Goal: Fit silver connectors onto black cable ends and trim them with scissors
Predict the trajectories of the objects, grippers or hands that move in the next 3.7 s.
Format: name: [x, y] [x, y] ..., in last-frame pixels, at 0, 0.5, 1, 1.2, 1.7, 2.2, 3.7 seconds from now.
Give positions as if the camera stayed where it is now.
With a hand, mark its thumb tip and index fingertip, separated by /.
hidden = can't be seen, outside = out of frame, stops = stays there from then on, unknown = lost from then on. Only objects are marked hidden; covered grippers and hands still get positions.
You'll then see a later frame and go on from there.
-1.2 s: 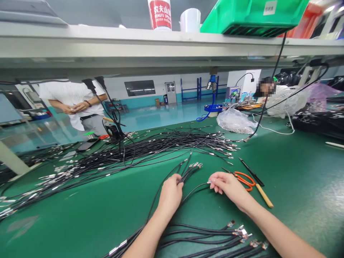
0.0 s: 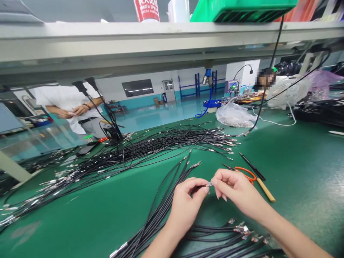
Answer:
black cable with silver connector: [207, 185] [209, 185] [208, 186] [208, 186] [212, 187] [219, 226] hidden
left hand: [208, 188]/[212, 187] [213, 189]/[213, 192] [213, 190]/[213, 192] [212, 191]/[213, 193] [207, 194]/[213, 191] [187, 188]/[190, 183] [202, 189]/[209, 188]
right hand: [212, 181]/[218, 192] [211, 181]/[220, 192] [211, 180]/[221, 192] [211, 180]/[222, 192] [219, 182]/[225, 190] [219, 225]/[218, 231] unknown

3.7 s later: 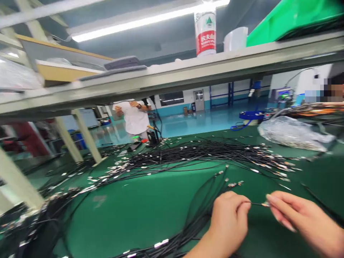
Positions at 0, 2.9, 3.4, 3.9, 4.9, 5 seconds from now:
black cable with silver connector: [257, 204] [252, 241] [281, 206] [177, 162] [187, 158] hidden
left hand: [250, 207]/[259, 209] [214, 250]/[216, 251] [266, 199]/[276, 215] [130, 168]/[130, 164] [168, 166]/[171, 165] [170, 169]/[171, 166]

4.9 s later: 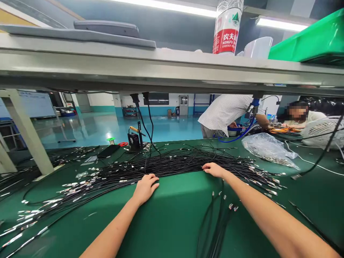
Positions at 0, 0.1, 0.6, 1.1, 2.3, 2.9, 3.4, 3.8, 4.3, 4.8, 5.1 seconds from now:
black cable with silver connector: hidden hidden [226, 227] [252, 207] [325, 254] [310, 249] [311, 250] [309, 250] [305, 245] [297, 242] [295, 241]
left hand: [157, 184]/[159, 181] [159, 188]/[160, 183] [216, 241]/[217, 241] [253, 207]/[245, 213] [309, 251]/outside [308, 253]/[298, 250] [308, 255]/outside [292, 250]/outside [295, 247]/[296, 253] [275, 236]/[283, 240] [274, 237]/[278, 229]
right hand: [202, 171]/[202, 171] [205, 177]/[205, 177] [256, 203]/[251, 204] [276, 208]/[273, 214] [292, 227]/[304, 246] [285, 227]/[303, 249] [287, 228]/[301, 249] [288, 232]/[299, 250] [285, 227]/[298, 247] [288, 235]/[288, 243] [288, 233]/[290, 242]

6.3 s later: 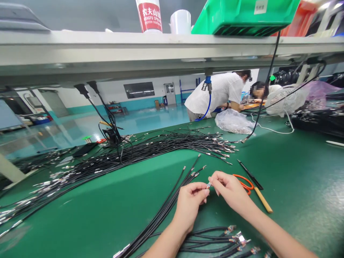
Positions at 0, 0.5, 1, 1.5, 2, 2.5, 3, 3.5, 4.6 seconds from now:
black cable with silver connector: [207, 186] [208, 186] [209, 217] [210, 203] stops
black cable with silver connector: hidden hidden hidden hidden [200, 183] [200, 181] [206, 183] stops
left hand: [212, 191]/[211, 189] [209, 192]/[211, 189] [214, 217]/[225, 221] [184, 187]/[188, 187] [189, 190]/[194, 189] [195, 194]/[198, 186] [204, 185]/[210, 184] [208, 184]/[212, 185] [208, 185]/[210, 188]
right hand: [210, 178]/[219, 190] [211, 178]/[218, 189] [215, 186]/[214, 193] [212, 196]/[209, 198] [213, 189]/[206, 182] [213, 185]/[207, 181] [210, 177]/[207, 174] [211, 176]/[218, 188] [210, 180]/[217, 190]

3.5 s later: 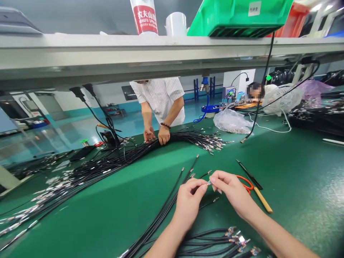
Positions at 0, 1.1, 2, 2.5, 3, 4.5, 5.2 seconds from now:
orange-handled scissors: [243, 183] [243, 183] [243, 183] [243, 183] [243, 183] [225, 186] [225, 194]
black cable with silver connector: [207, 183] [207, 186] [207, 186] [207, 185] [208, 184] [206, 191] [207, 193]
left hand: [207, 186]/[212, 186] [207, 187]/[210, 190] [206, 185]/[209, 192] [205, 184]/[209, 191] [209, 188]/[209, 187] [205, 194]/[206, 193] [206, 195]/[207, 195]
right hand: [211, 178]/[218, 190] [210, 181]/[217, 192] [209, 181]/[216, 191] [210, 179]/[218, 190] [211, 178]/[217, 189] [226, 185]/[221, 183] [225, 191]/[220, 190]

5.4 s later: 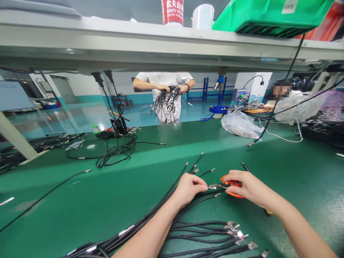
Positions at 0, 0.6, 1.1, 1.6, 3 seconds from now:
left hand: [209, 189]/[210, 189] [210, 189]/[209, 189] [209, 185]/[211, 181] [213, 185]/[213, 187] [211, 182]/[213, 184]
right hand: [228, 188]/[223, 186] [230, 182]/[226, 182] [224, 176]/[221, 178] [214, 179]/[221, 191] [216, 176]/[217, 187]

